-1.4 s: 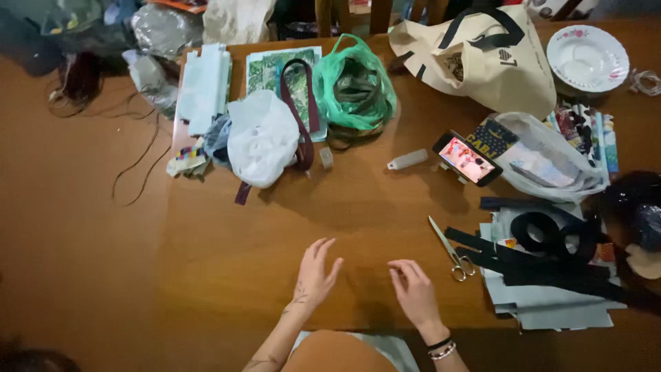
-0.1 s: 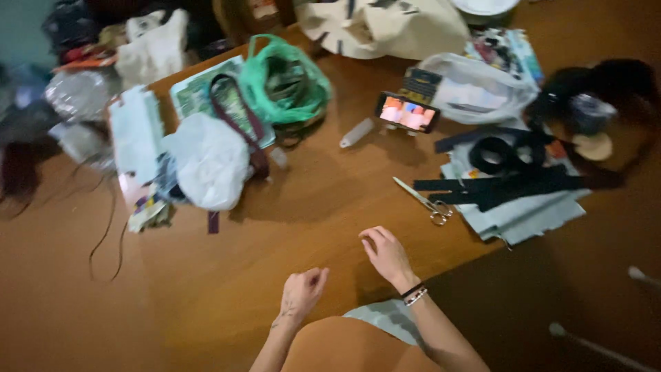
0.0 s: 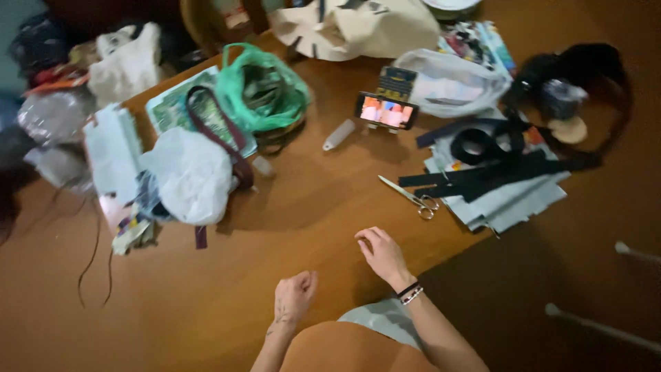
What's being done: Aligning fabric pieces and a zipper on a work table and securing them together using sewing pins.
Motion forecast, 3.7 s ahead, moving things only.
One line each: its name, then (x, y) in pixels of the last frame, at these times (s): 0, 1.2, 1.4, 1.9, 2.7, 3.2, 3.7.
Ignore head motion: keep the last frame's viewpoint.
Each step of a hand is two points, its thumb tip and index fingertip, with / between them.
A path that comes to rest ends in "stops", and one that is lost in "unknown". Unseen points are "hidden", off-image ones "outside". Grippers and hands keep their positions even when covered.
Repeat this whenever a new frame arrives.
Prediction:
black webbing rolls: (487, 143) (487, 143) (487, 143) (490, 140) (438, 162) (372, 198) (362, 150)
left hand: (312, 276)/(297, 289) (443, 242)/(440, 240) (444, 237)/(441, 235) (445, 237)/(440, 236) (447, 201)/(429, 196) (368, 213)/(365, 213) (337, 221)/(335, 216)
right hand: (360, 241)/(357, 239) (536, 183)/(535, 176) (515, 168)/(516, 162) (480, 145)/(493, 129) (449, 158)/(442, 147) (370, 202)/(361, 187) (345, 152)/(351, 137)

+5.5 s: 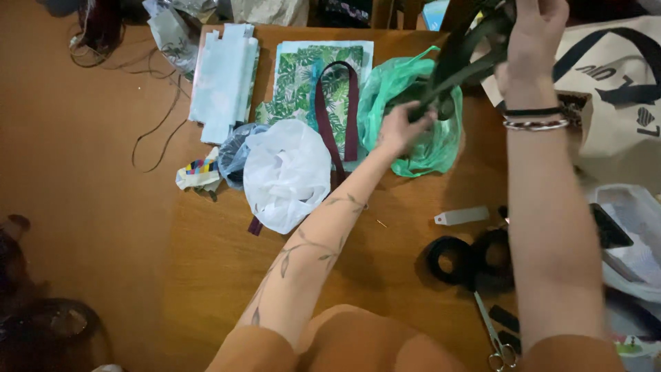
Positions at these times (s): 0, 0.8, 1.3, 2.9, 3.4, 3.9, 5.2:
dark green webbing strap: (463, 60) (409, 98) (419, 103) stops
green plastic bag: (415, 119) (415, 119) (410, 113) (421, 102) stops
white plastic bag: (286, 174) (286, 174) (286, 174) (259, 125) (301, 77) (310, 88) (310, 88)
left hand: (433, 115)/(427, 110) (383, 109)/(382, 94) (376, 118)/(355, 105) outside outside (309, 227)/(309, 230) outside

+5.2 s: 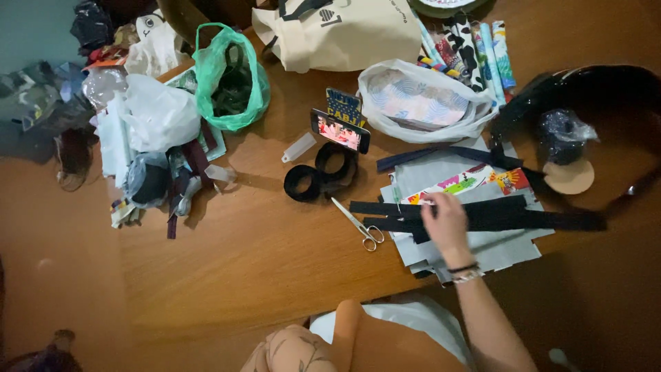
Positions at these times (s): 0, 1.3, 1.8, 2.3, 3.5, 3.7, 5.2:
green seam ripper: (426, 203) (362, 182) stops
pale blue notched fabric panel: (465, 217) (465, 217) (453, 222) (458, 228) (270, 260) (264, 260) (255, 254)
left hand: (442, 344)/(415, 330) (391, 249)/(385, 243) (404, 247)/(389, 234) (449, 251)/(471, 236) (246, 285)/(241, 274) (244, 284)/(234, 275) (228, 255)/(223, 243)
right hand: (425, 209)/(425, 203) (519, 214)/(534, 207) (499, 239)/(539, 236) (468, 243)/(478, 253) (288, 298)/(300, 293) (297, 314)/(299, 317) (404, 229)/(403, 225)

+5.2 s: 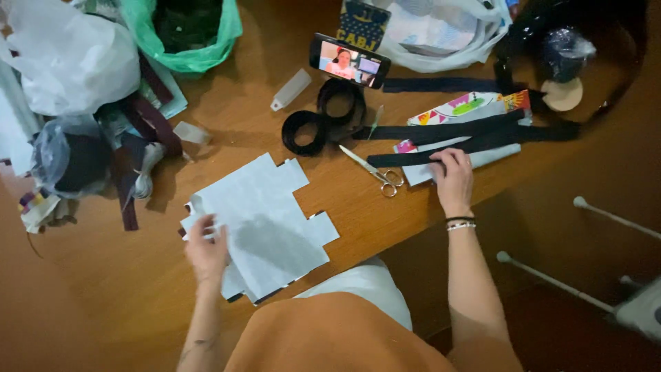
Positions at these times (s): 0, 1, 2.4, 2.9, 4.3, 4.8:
short black zipper: (470, 143) (419, 159) (482, 107) (395, 135) (425, 192) (404, 222)
short black zipper: hidden (425, 159) (490, 109) (395, 143) (421, 192) (390, 232)
left hand: (227, 229)/(217, 216) (378, 173)/(375, 164) (501, 118)/(510, 93) (401, 163)/(399, 141) (319, 256)/(321, 256) (324, 295)/(317, 257)
right hand: (433, 163)/(433, 159) (457, 152)/(473, 135) (509, 105)/(550, 53) (390, 130)/(403, 106) (506, 144)/(503, 132) unknown

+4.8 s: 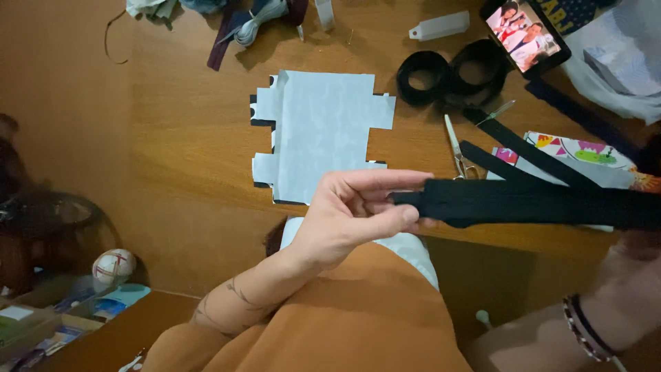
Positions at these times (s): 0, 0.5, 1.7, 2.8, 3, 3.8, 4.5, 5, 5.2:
short black zipper: (542, 203) (553, 186) (538, 193) (320, 89) (322, 88) (332, 85) stops
short black zipper: (511, 205) (510, 189) (330, 147) (339, 147) (343, 146) (343, 146) (539, 186) (557, 169) (557, 169)
left hand: (414, 217)/(426, 180) (413, 198)/(418, 180) (278, 148)/(274, 146) (310, 160)/(309, 151) (314, 147)/(308, 134) (324, 127)/(307, 90) (324, 127)/(305, 91) (310, 134)/(305, 108) (302, 147)/(300, 132)

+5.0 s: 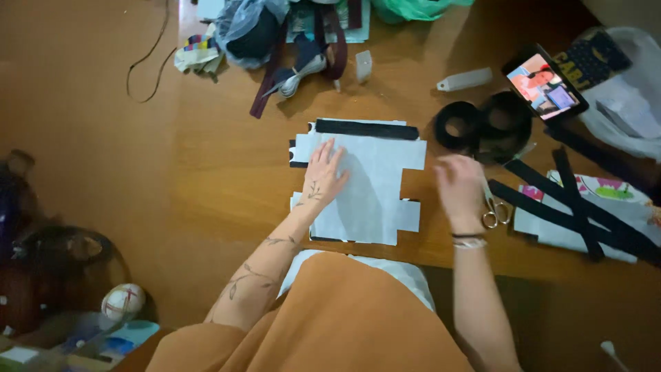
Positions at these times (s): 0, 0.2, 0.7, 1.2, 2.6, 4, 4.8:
pale blue notched fabric panel: (357, 183) (357, 183) (360, 186) (357, 188) (349, 184) (349, 191) (336, 173)
short black zipper: (367, 129) (365, 129) (363, 131) (365, 139) (348, 171) (338, 138) (358, 129)
left hand: (346, 173)/(342, 150) (338, 186)/(337, 171) (325, 159)/(315, 142) (328, 156)/(315, 142) (312, 149)/(321, 150) (306, 157)/(314, 158) (343, 153)/(323, 127)
right hand: (437, 168)/(441, 161) (383, 143)/(381, 134) (370, 140)/(371, 132) (372, 140)/(376, 138) (373, 187)/(375, 180) (359, 124)/(363, 118) (391, 131)/(399, 129)

